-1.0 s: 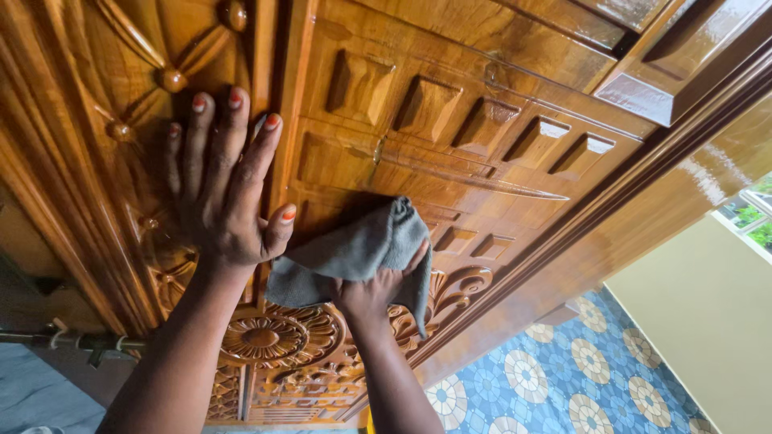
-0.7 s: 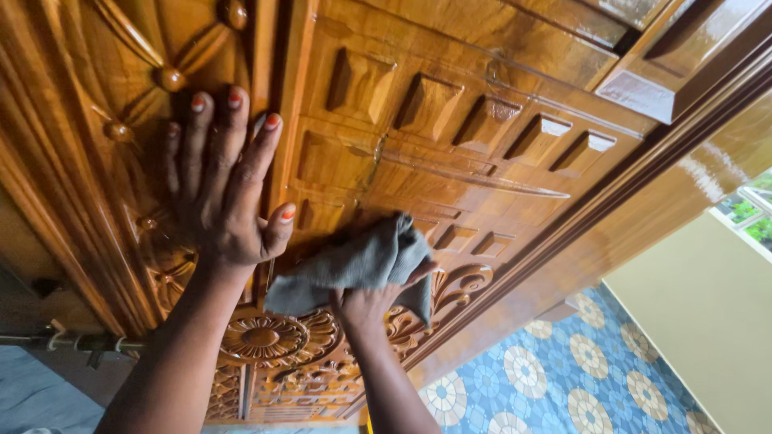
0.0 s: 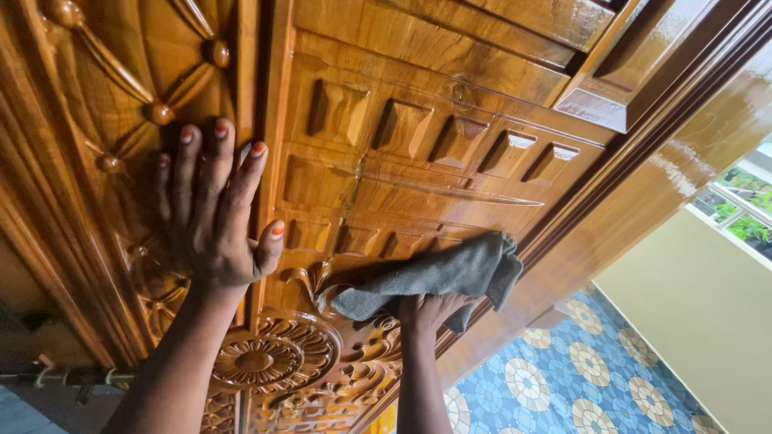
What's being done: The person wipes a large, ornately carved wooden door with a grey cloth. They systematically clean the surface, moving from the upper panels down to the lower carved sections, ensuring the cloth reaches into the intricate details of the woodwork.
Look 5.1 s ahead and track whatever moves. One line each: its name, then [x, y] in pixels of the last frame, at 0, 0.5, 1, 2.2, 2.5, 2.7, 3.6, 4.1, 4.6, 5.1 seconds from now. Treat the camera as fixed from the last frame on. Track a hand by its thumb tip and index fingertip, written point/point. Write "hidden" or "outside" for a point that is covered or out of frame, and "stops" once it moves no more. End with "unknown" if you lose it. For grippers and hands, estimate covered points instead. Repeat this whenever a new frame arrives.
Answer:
grey cloth: [440, 272] [307, 255] [450, 277] [429, 305] [408, 300] [331, 290] [473, 275] [361, 214] [413, 246] [535, 206]
left hand: [273, 220]/[256, 141] [272, 201]/[261, 142] [259, 204]/[249, 149] [260, 215]/[248, 159] [256, 212]/[248, 155] [277, 234]/[262, 165] [278, 226]/[264, 166] [264, 226]/[257, 167] [260, 229]/[250, 172] [264, 225]/[251, 170]
right hand: [417, 271]/[440, 248] [279, 267]/[295, 232] [442, 268]/[495, 258] [406, 309]/[428, 291] [365, 301]/[407, 278] [289, 296]/[322, 255] [478, 266]/[525, 247] [291, 209]/[317, 161] [386, 228]/[415, 190] [535, 164]/[609, 141]

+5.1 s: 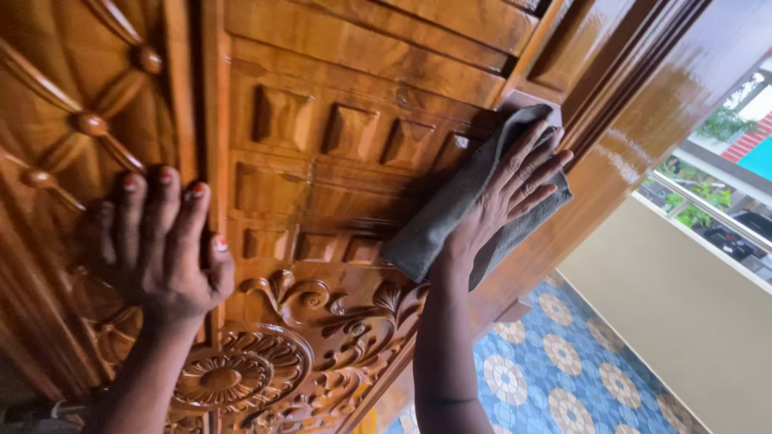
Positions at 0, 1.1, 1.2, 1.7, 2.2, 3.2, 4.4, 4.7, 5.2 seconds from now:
grey cloth: [482, 199] [423, 196] [456, 202] [439, 184] [285, 149] [424, 254] [412, 190] [373, 167] [180, 159]
left hand: [213, 240]/[194, 186] [205, 238]/[194, 189] [202, 240]/[190, 191] [199, 247]/[183, 192] [191, 247]/[181, 191] [330, 349]/[334, 326] [462, 203]/[487, 149] [420, 183]/[427, 106] [247, 155]/[200, 83]
right hand: [478, 159]/[542, 133] [373, 191]/[417, 155] [405, 195]/[454, 162] [397, 176]/[443, 129] [241, 153]/[237, 84] [383, 248]/[435, 221] [508, 242]/[503, 181] [512, 247]/[505, 185] [459, 215]/[510, 174]

